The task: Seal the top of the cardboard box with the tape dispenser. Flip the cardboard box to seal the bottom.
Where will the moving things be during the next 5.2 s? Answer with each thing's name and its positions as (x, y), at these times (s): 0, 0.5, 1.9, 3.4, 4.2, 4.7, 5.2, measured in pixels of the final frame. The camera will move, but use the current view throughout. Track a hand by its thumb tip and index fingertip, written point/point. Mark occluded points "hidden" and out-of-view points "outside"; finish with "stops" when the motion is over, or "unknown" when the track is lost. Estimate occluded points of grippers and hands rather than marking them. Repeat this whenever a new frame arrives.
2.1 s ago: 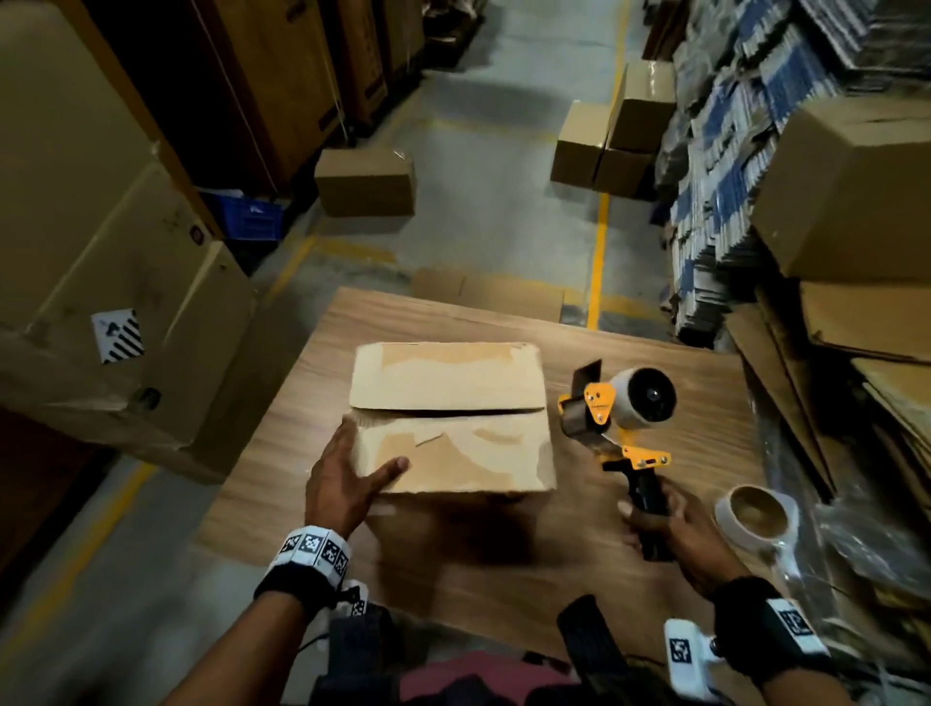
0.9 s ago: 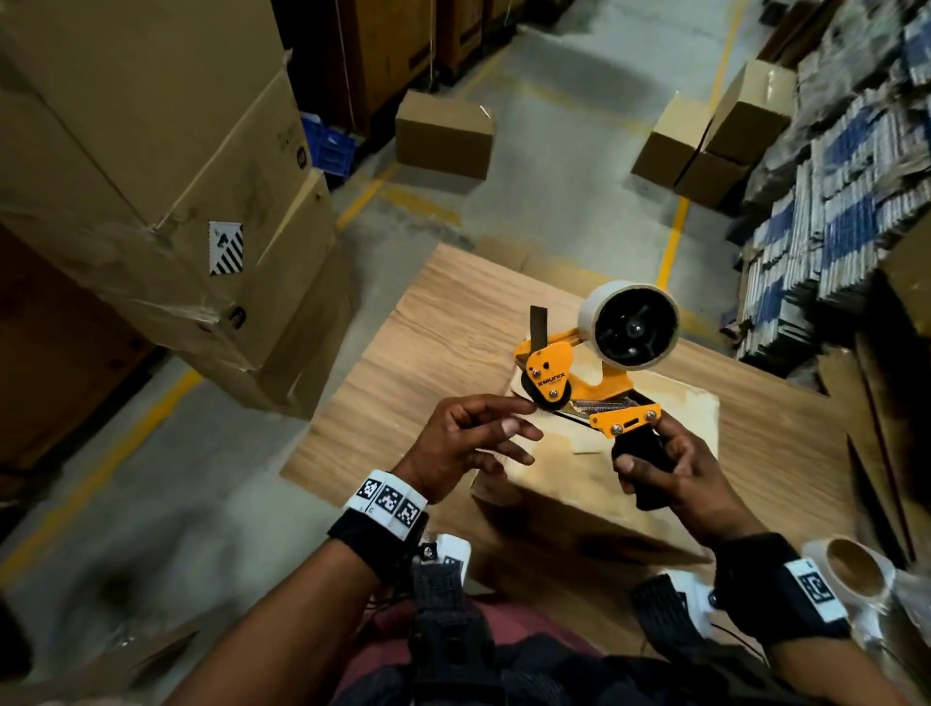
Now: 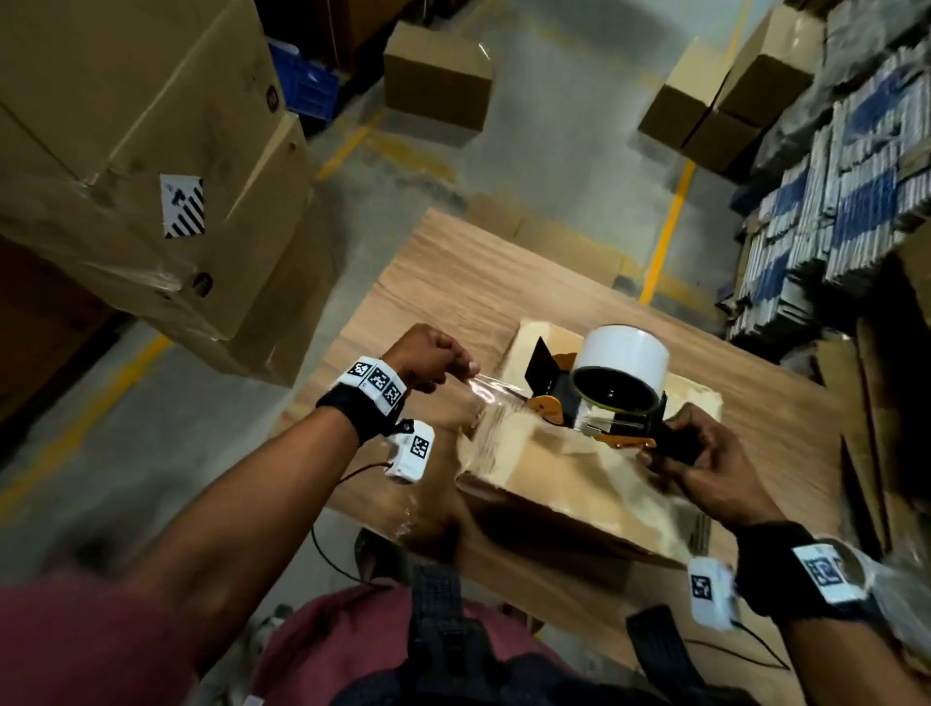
worn cardboard box: (585, 454) (599, 454) (630, 445) (664, 454) (664, 454) (679, 464) (641, 452)
orange and black tape dispenser: (604, 400) (589, 418) (736, 475) (754, 490) (755, 478) (745, 489) (745, 489)
left hand: (473, 369)/(468, 373) (496, 393)/(485, 392) (642, 503)/(605, 408) (729, 534)/(682, 446) (715, 529)/(679, 443) (724, 538)/(682, 446) (747, 526)/(702, 454)
right hand: (640, 459)/(668, 445) (625, 467)/(638, 435) (761, 525)/(767, 514) (813, 550)/(805, 526) (771, 524)/(762, 538) (756, 496)/(755, 464) (703, 530)/(667, 509)

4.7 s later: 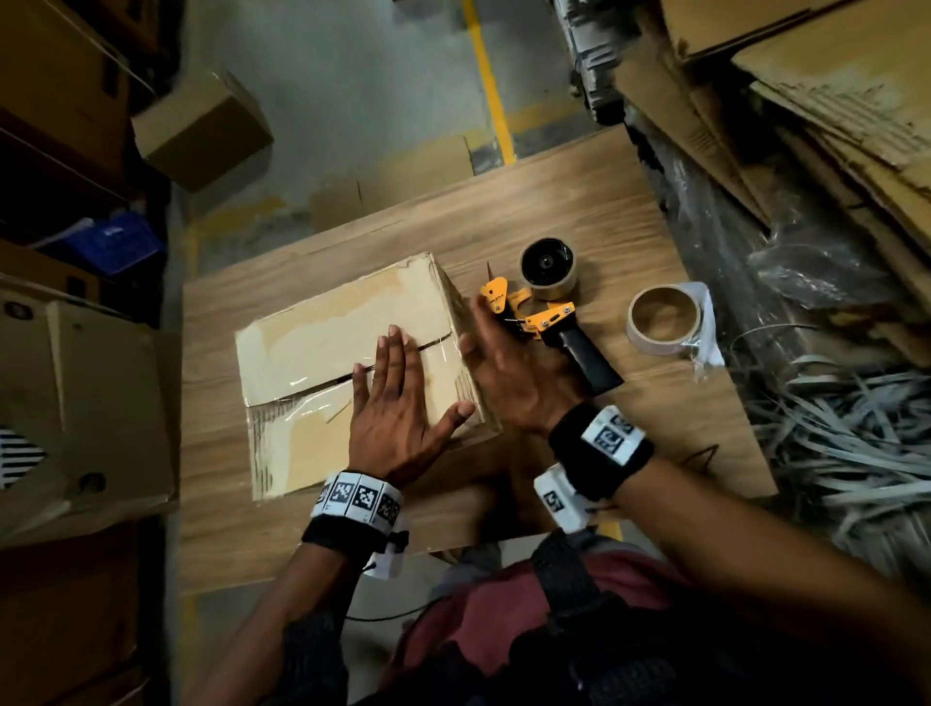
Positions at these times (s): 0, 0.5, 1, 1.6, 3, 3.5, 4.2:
worn cardboard box: (361, 378) (350, 384) (355, 386) (344, 375) (345, 341) (344, 345) (332, 350)
orange and black tape dispenser: (541, 306) (541, 306) (541, 306) (541, 306) (541, 305) (536, 301) (408, 302)
left hand: (463, 399)/(410, 338) (480, 371)/(435, 329) (344, 396)/(286, 370) (172, 408)/(265, 409) (395, 416)/(381, 389) (401, 402)/(375, 377) (313, 430)/(293, 404)
right hand: (458, 344)/(476, 302) (476, 393)/(475, 386) (408, 373)/(409, 330) (244, 464)/(269, 406) (548, 324)/(571, 298) (551, 342)/(551, 354) (434, 366)/(430, 353)

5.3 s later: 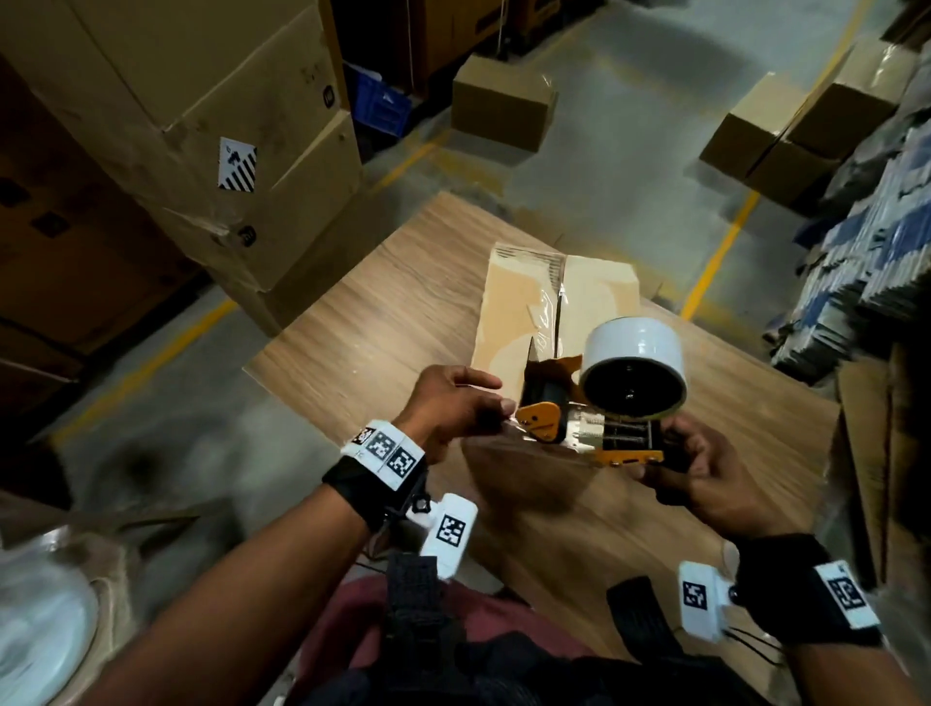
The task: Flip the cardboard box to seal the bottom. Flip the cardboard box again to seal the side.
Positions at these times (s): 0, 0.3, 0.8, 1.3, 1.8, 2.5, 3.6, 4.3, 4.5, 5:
worn cardboard box: (553, 342) (553, 342) (553, 342) (553, 342) (552, 344) (554, 346) (594, 358) (555, 362) (550, 357) (548, 355)
orange and black tape dispenser: (608, 403) (600, 414) (569, 414) (579, 406) (576, 404) (748, 432) (704, 445) (699, 457) stops
left hand: (499, 405)/(488, 390) (455, 405)/(439, 386) (445, 411)/(429, 389) (469, 429)/(455, 445) (521, 481)/(505, 413) (524, 478)/(511, 402) (608, 478)/(584, 418) (633, 430)/(647, 414) (621, 425)/(643, 413) (619, 425)/(643, 413)
right hand: (640, 469)/(647, 443) (637, 468)/(656, 445) (620, 455)/(631, 434) (630, 446)/(622, 413) (635, 447)/(638, 426) (791, 479)/(788, 455) (692, 490)/(695, 502) (618, 449)/(660, 440) (610, 458)/(642, 439) (639, 433)/(657, 428)

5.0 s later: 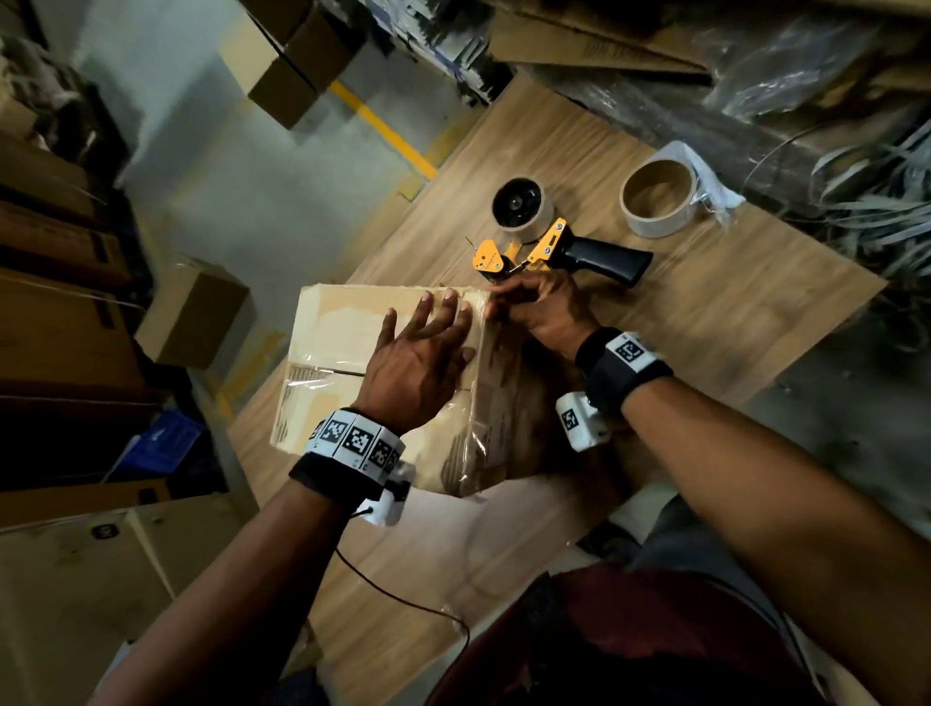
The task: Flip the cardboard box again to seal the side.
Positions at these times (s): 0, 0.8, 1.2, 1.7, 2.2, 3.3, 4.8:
worn cardboard box: (396, 387) (380, 384) (383, 385) (383, 383) (373, 384) (397, 423) (369, 418)
orange and black tape dispenser: (538, 242) (538, 242) (538, 242) (538, 242) (538, 242) (538, 242) (485, 257)
left hand: (467, 348)/(467, 309) (467, 520)/(435, 430) (460, 489)/(429, 429) (460, 483)/(428, 426) (427, 484)/(422, 448) (499, 444)/(447, 415) (455, 421)/(427, 410)
right hand: (492, 313)/(489, 292) (455, 401)/(448, 301) (455, 448)/(425, 364) (451, 471)/(420, 382) (445, 433)/(417, 403) (440, 336)/(474, 317) (542, 287)/(536, 295)

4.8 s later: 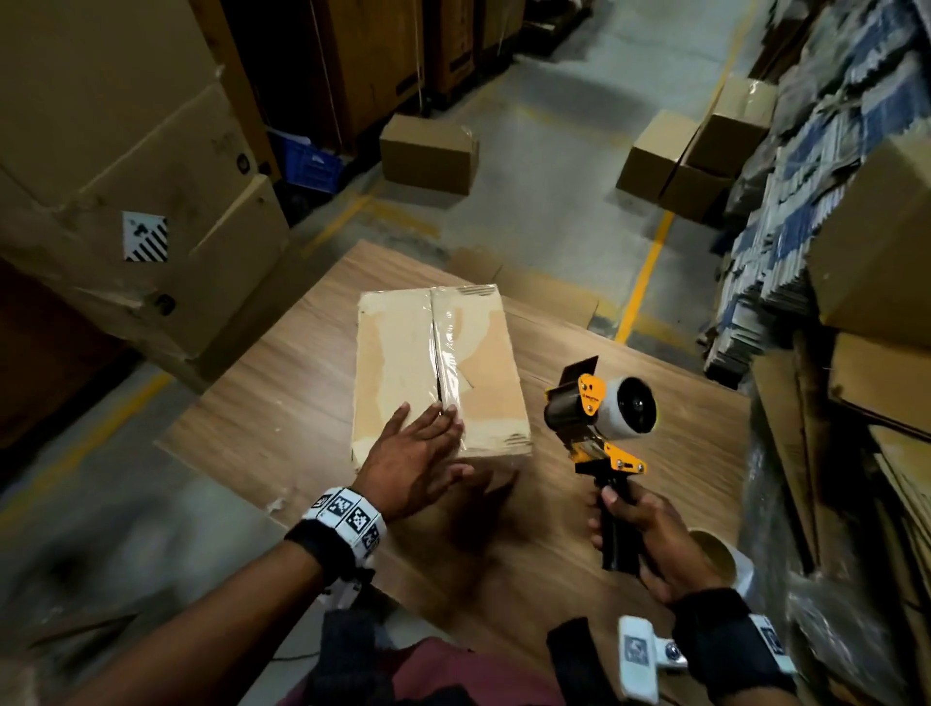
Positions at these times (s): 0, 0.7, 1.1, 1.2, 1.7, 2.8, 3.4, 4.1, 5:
worn cardboard box: (439, 378) (417, 377) (417, 377) (417, 377) (417, 377) (417, 377) (422, 381) (436, 385) (445, 381)
orange and black tape dispenser: (604, 434) (493, 395) (485, 393) (485, 393) (452, 429) (452, 433) (449, 428) (549, 426) (574, 434)
left hand: (471, 459)/(461, 425) (415, 422)/(408, 416) (401, 430)/(413, 430) (386, 433)/(412, 432) (360, 465)/(365, 464) (356, 458)/(350, 478) (367, 474)/(364, 447) (403, 509)/(387, 441) (500, 529)/(493, 452)
right hand: (601, 494)/(591, 490) (494, 463)/(499, 447) (499, 460)/(491, 433) (499, 460)/(493, 431) (491, 484)/(493, 453) (504, 466)/(499, 439) (504, 465)/(467, 425) (607, 464)/(581, 433) (637, 470)/(619, 460)

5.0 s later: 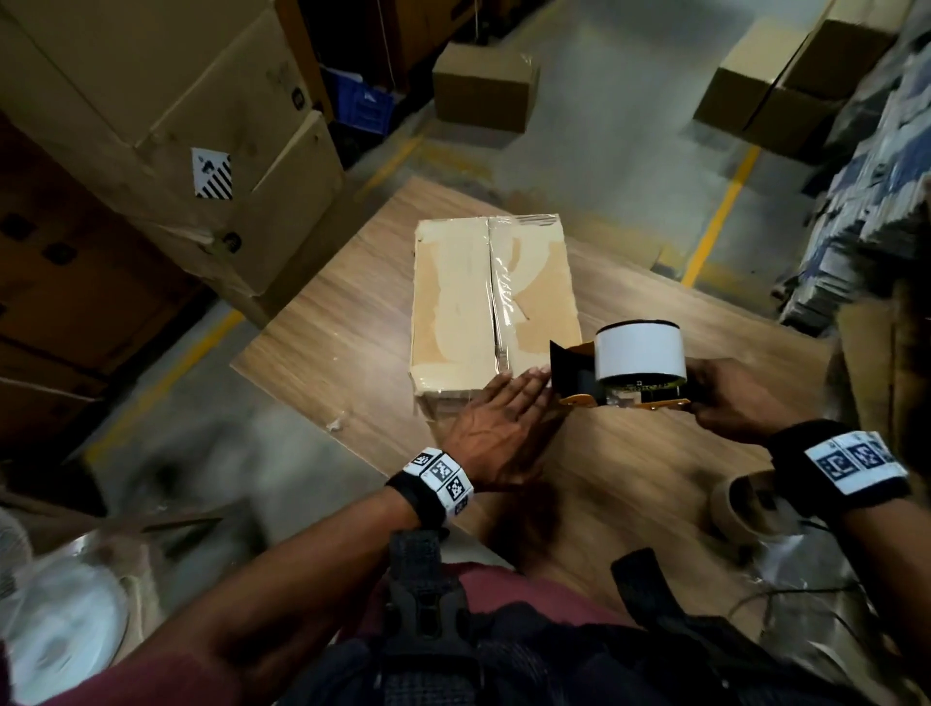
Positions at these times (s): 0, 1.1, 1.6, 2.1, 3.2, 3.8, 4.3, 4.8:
worn cardboard box: (495, 310) (517, 307) (522, 326) (506, 333) (502, 336) (500, 317) (495, 306) (491, 303)
orange and black tape dispenser: (626, 371) (690, 393) (654, 414) stops
left hand: (544, 455)/(540, 383) (548, 374)/(570, 351) (584, 375)/(590, 371) (593, 369)/(599, 368) (600, 365)/(609, 358) (478, 381)/(520, 348) (428, 393)/(480, 351) (433, 395)/(479, 347)
right hand: (691, 407)/(672, 396) (680, 446)/(686, 447) (641, 461)/(660, 473) (569, 405)/(613, 389) (602, 385)/(612, 376) (523, 382)/(571, 376) (461, 372)/(516, 330) (457, 377)/(513, 335)

